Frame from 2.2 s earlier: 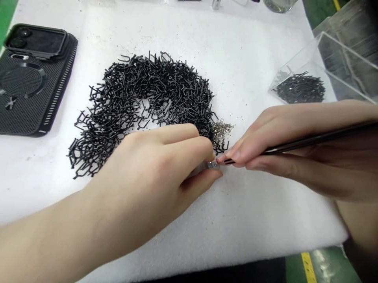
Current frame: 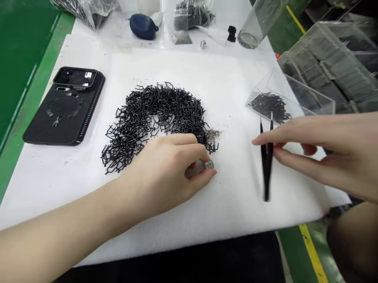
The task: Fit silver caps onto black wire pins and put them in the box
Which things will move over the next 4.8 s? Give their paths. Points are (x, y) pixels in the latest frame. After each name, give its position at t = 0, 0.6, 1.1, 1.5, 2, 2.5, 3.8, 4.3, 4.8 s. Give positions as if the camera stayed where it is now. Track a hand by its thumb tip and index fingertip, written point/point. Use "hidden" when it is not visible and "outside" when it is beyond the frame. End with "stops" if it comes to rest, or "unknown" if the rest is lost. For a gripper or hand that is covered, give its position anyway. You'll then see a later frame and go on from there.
black tweezers: (267, 161) (260, 170) stops
small metal jig block: (208, 165) (209, 165) (208, 158) (209, 133) (210, 128) (214, 130) (214, 129) (220, 128) (222, 127)
black wire pin: hidden (214, 148) (233, 108) (229, 114) (237, 124) (233, 129) (230, 135) (234, 135) (234, 136)
left hand: (205, 165)/(203, 169) (207, 166)/(207, 165) (208, 161)/(212, 161) (214, 146)/(222, 126) (214, 152)/(214, 123) (219, 155)/(226, 124) (240, 141)/(222, 126) (250, 139)/(220, 129) (256, 138)/(220, 130)
right hand: (272, 143)/(253, 143) (223, 146)/(215, 149) (232, 108)/(237, 107) (232, 110)/(227, 113) (230, 123)/(231, 97) (231, 128)/(231, 113) (235, 131)/(220, 136) (228, 134)/(235, 133) (225, 138)/(238, 136)

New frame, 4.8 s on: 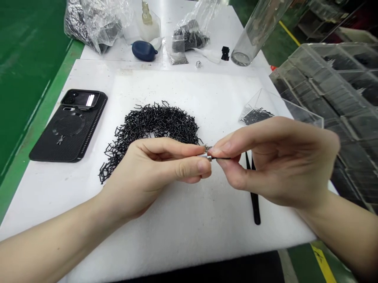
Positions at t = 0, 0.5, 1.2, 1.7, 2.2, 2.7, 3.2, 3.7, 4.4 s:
small metal jig block: (204, 156) (204, 156) (203, 154) (202, 169) (202, 187) stops
black wire pin: (222, 158) (221, 157) (221, 155) (237, 133) (233, 139) (233, 139) (235, 134) (238, 132) hidden
left hand: (235, 167)/(207, 154) (235, 166)/(207, 154) (231, 168)/(207, 155) (217, 175)/(218, 171) (225, 189)/(219, 169) (206, 182)/(248, 139) (189, 176)/(232, 137) (188, 170)/(244, 135) (201, 186)/(217, 180)
right hand: (216, 157)/(222, 161) (218, 157)/(221, 158) (218, 155)/(222, 156) (228, 136)/(247, 132) (224, 141)/(242, 138) (225, 140)/(241, 140) (220, 140)/(245, 134) (222, 135)/(247, 129) unknown

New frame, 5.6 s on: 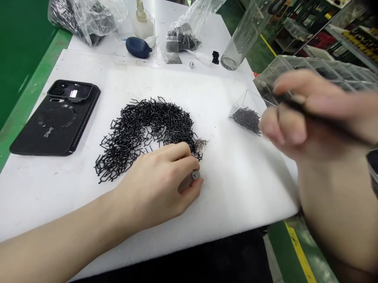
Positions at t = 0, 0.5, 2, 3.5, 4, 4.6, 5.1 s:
black tweezers: (325, 120) (246, 119) (237, 128) (238, 127) (237, 128) (235, 132) (229, 145)
small metal jig block: (194, 175) (194, 173) (195, 170) (195, 172) (195, 172) (194, 166) (195, 168)
left hand: (193, 174)/(195, 176) (197, 170)/(195, 175) (198, 168)/(197, 175) (196, 169)/(195, 176) (195, 169)/(193, 179) (202, 170)/(198, 172) (195, 168)/(189, 174)
right hand: (269, 105)/(249, 106) (222, 128)/(208, 132) (209, 145)/(213, 144) (208, 145)/(214, 144) (207, 146)/(213, 146) (211, 148)/(216, 149) (207, 162)/(211, 163)

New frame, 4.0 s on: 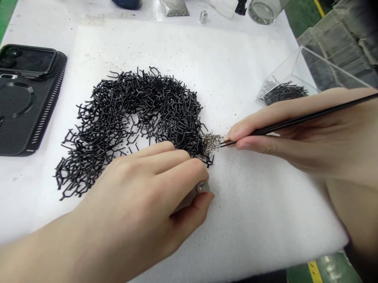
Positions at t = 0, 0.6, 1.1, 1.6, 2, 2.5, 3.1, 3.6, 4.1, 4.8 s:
black tweezers: (298, 120) (300, 130) (285, 157) (285, 159) (280, 159) (279, 154) (279, 152) (280, 153) (282, 156) (295, 132)
small metal jig block: (201, 187) (201, 177) stops
left hand: (201, 181)/(198, 192) (212, 182)/(205, 181) (202, 174)/(193, 182) (197, 173)/(193, 181) (200, 175)/(194, 184) (208, 177)/(201, 180) (199, 175)/(192, 186) (199, 175)/(194, 182) (201, 177)/(193, 185) (206, 177)/(203, 175)
right hand: (222, 144)/(233, 147) (229, 150)/(240, 154) (222, 175)/(230, 181) (222, 187)/(228, 186) (220, 187)/(228, 184) (224, 187)/(222, 178) (224, 183)/(221, 174) (227, 179)/(222, 176) (223, 180)/(221, 181) unknown

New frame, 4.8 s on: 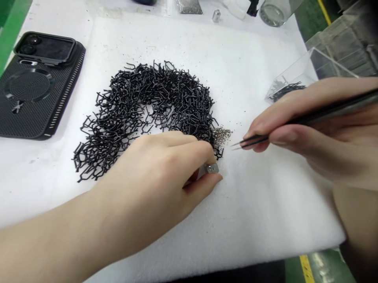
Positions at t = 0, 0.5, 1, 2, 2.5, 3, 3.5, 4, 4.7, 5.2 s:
black tweezers: (308, 123) (318, 108) (313, 111) (307, 127) hidden (292, 140) (292, 140) (292, 141) (297, 138) (299, 143)
left hand: (215, 169)/(211, 167) (207, 160)/(207, 170) (208, 161)/(206, 170) (208, 165)/(204, 173) (209, 166)/(201, 174) (208, 163)/(199, 174) (210, 162)/(202, 167) (210, 167)/(202, 172) (210, 169)/(204, 171) (212, 169)/(206, 171)

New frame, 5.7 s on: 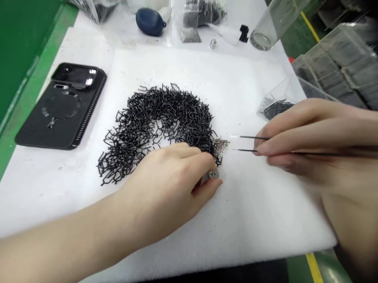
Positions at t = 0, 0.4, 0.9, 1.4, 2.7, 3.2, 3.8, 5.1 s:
black tweezers: (310, 153) (278, 184) (285, 199) stops
small metal jig block: (213, 175) (213, 178) (221, 180) (222, 181) (218, 175) (218, 149) (210, 125) (213, 125)
black wire pin: hidden hidden hidden (170, 124) (250, 86) (255, 87) (236, 112) (228, 128)
left hand: (212, 177)/(211, 175) (213, 180)/(206, 182) (217, 183)/(208, 182) (218, 184)/(209, 184) (217, 178)/(233, 177) (231, 168)/(244, 135) (244, 138)/(220, 117) (252, 136)/(222, 115)
right hand: (266, 150)/(257, 154) (296, 173)/(267, 172) (258, 152)/(233, 153) (171, 121)/(173, 128) (248, 92)/(254, 90) (232, 109)/(250, 73) (233, 119)/(238, 132) (240, 131)/(228, 140)

